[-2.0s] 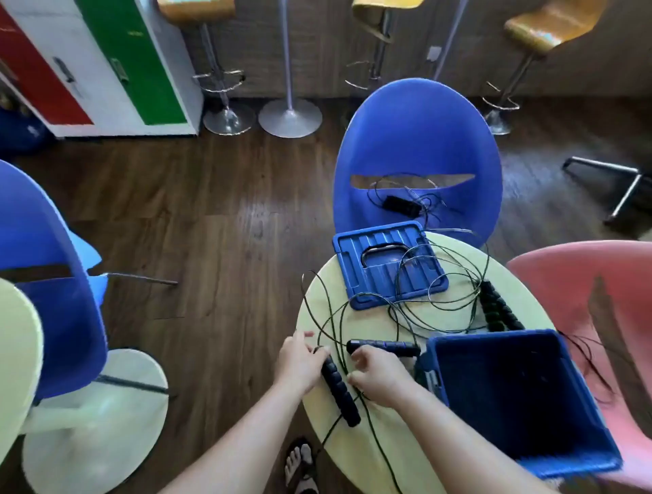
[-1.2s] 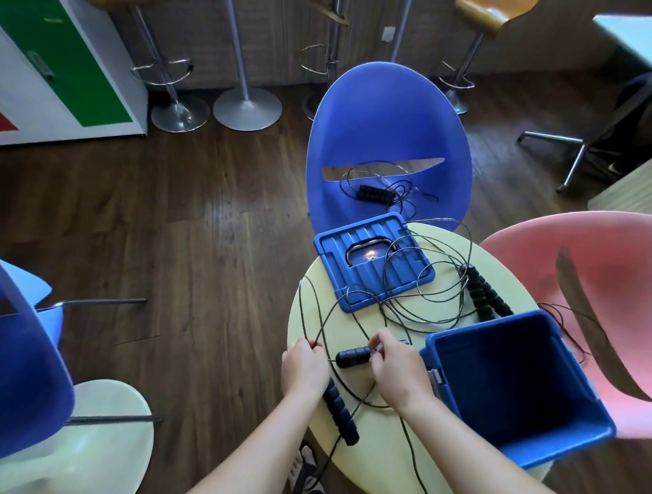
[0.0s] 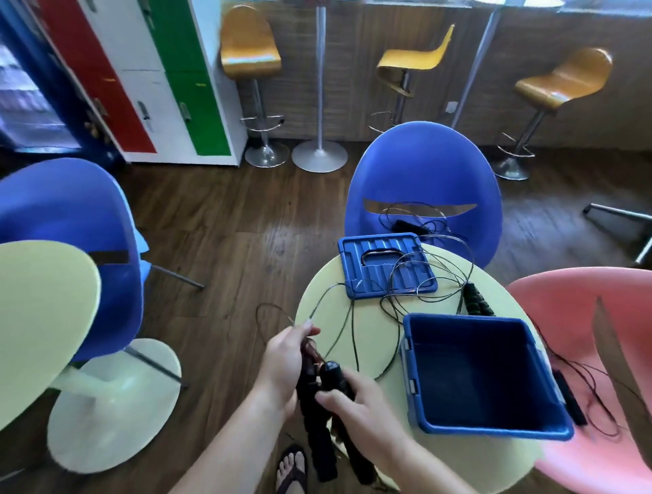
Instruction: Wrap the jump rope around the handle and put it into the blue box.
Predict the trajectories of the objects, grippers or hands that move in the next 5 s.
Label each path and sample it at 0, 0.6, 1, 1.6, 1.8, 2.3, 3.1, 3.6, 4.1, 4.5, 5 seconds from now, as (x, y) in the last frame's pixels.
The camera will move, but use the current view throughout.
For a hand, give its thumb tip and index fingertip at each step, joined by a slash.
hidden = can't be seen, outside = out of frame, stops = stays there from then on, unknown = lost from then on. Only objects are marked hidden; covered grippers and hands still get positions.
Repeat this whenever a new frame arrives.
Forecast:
black jump rope with foam handles: (328, 413) outside outside hidden hidden hidden hidden hidden hidden hidden hidden
left hand: (310, 324)/(320, 336) (326, 492)/outside outside outside unknown
right hand: (319, 399)/(319, 393) outside outside unknown

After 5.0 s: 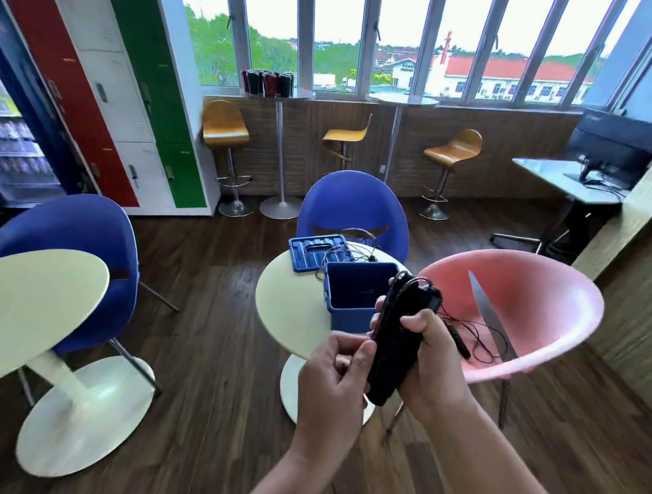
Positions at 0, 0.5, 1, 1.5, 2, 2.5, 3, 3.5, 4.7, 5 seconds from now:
black jump rope with foam handles: (401, 336) (395, 338) (377, 331) (367, 326) (324, 327) (317, 335) (334, 364) (346, 376) (340, 377) (318, 357)
left hand: (366, 342)/(370, 351) (375, 353)/(351, 367) (345, 307)/(353, 342) (347, 294)/(339, 318) (307, 288)/(295, 313) (306, 300)/(287, 322) (325, 324)/(306, 342) (315, 331)/(312, 354) (323, 324)/(308, 344) (302, 313)/(290, 336)
right hand: (400, 325)/(377, 309) (388, 303)/(386, 288) (375, 311)/(374, 291) (350, 355)/(337, 317) (351, 378)/(372, 392) (373, 327)/(394, 344) (357, 289)/(373, 307) (339, 267)/(347, 291) (336, 324)/(353, 330) (315, 310)/(333, 322)

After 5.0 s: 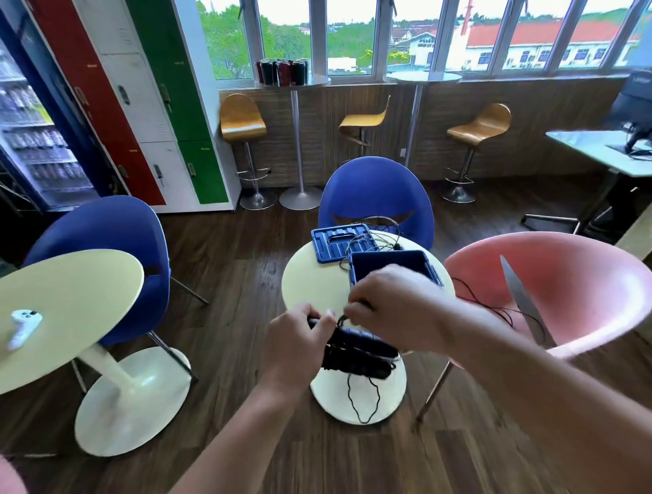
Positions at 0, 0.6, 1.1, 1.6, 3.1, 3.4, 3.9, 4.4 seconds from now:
black jump rope with foam handles: (351, 351) (353, 323) (370, 344) (352, 382) (336, 318) (342, 375) (333, 341) (328, 321)
left hand: (332, 307)/(321, 330) (319, 290)/(317, 314) (348, 294)/(333, 312) (346, 324)/(324, 343) (309, 283)/(302, 304) (342, 316)/(318, 333) (327, 295)/(305, 316) (339, 311)/(306, 303)
right hand: (347, 304)/(366, 316) (336, 362)/(341, 377) (359, 337)/(376, 354) (363, 334)/(381, 327) (330, 369)/(335, 377) (359, 328)/(366, 344) (338, 353)/(365, 326) (338, 323)/(360, 311)

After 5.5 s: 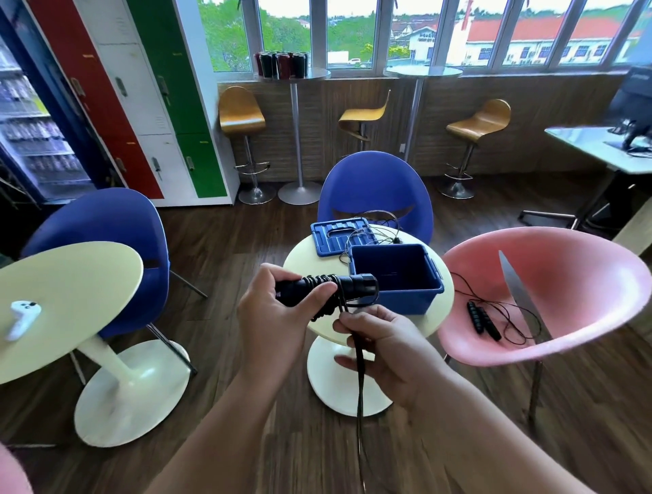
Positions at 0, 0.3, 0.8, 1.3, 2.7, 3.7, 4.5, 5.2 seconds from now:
black jump rope with foam handles: (326, 292) (324, 297) (332, 303) (341, 314) (322, 364) (324, 325) (335, 368) (321, 343)
left hand: (329, 281)/(297, 280) (319, 277)/(295, 286) (315, 280)/(305, 298) (337, 294)/(341, 317) (344, 347)/(342, 344) (327, 308)/(334, 302) (353, 354)/(334, 361) (338, 322)/(324, 334)
right hand: (338, 319)/(340, 318) (339, 317)/(334, 325) (346, 319)/(343, 324) (353, 318)/(361, 326) (351, 316)/(354, 316) (347, 356)/(349, 364) (361, 302)/(376, 318) (353, 331)/(362, 338)

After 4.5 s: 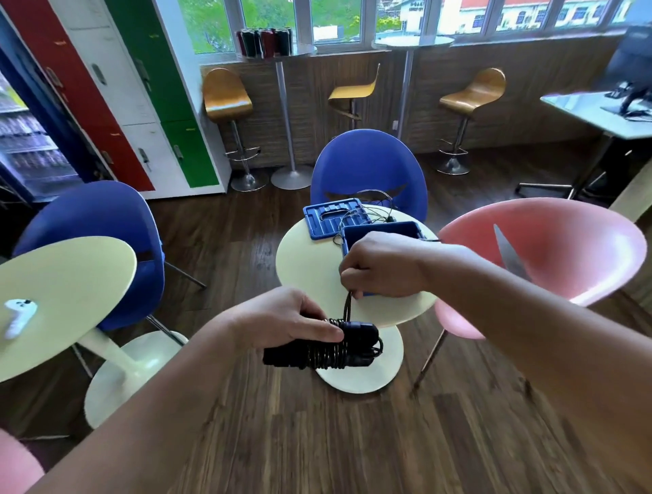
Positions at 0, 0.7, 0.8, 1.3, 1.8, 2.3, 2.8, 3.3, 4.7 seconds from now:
black jump rope with foam handles: (324, 346) (310, 323) (313, 315) (317, 303) (324, 311) (321, 304) (328, 301) (331, 292) (334, 330)
left hand: (341, 332)/(324, 340) (326, 302)/(314, 315) (327, 295)/(316, 305) (324, 286)/(315, 286) (326, 309)/(326, 295) (324, 300)/(323, 285) (319, 280)/(335, 293) (319, 266)/(338, 299) (340, 299)/(351, 328)
right hand: (347, 280)/(363, 296) (341, 310)/(351, 316) (347, 291)/(351, 307) (338, 289)/(344, 300) (346, 297)/(359, 307) (349, 293)/(365, 293) (353, 273)/(363, 286) (354, 277)/(353, 291) (366, 256)/(370, 271)

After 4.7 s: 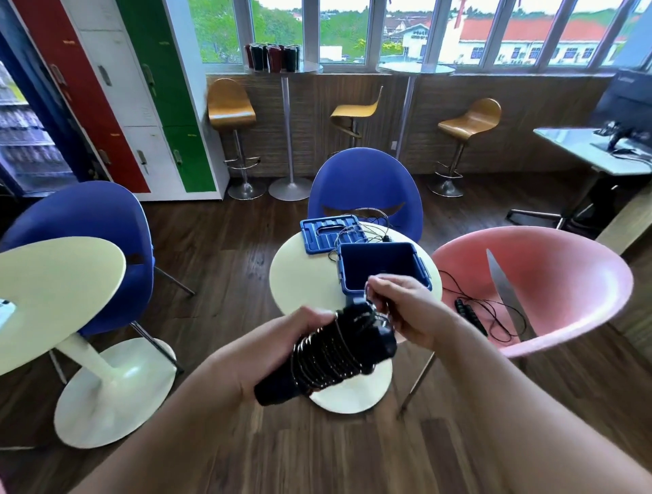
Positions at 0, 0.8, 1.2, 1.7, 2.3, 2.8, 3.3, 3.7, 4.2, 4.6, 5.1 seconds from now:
black jump rope with foam handles: (330, 354) (313, 374) (323, 389) (315, 384) (352, 393) (344, 394) (334, 361) (322, 346) (312, 336) (302, 330) (282, 304)
left hand: (339, 323)/(348, 354) (315, 342)/(335, 328) (326, 357)/(347, 344) (327, 351)/(342, 337) (365, 399)/(370, 342) (349, 397)/(357, 338) (332, 356)/(346, 323) (319, 337)/(333, 313) (311, 324)/(323, 308) (299, 314)/(302, 305) (272, 290)/(265, 278)
right hand: (365, 279)/(368, 294) (363, 299)/(358, 300) (347, 275)/(356, 285) (286, 300)/(310, 299) (321, 267)/(345, 272) (351, 232)/(369, 247) (402, 243)/(416, 275) (385, 279)/(403, 315) (368, 319)/(386, 350) (349, 327)/(359, 349) (330, 338)/(326, 348)

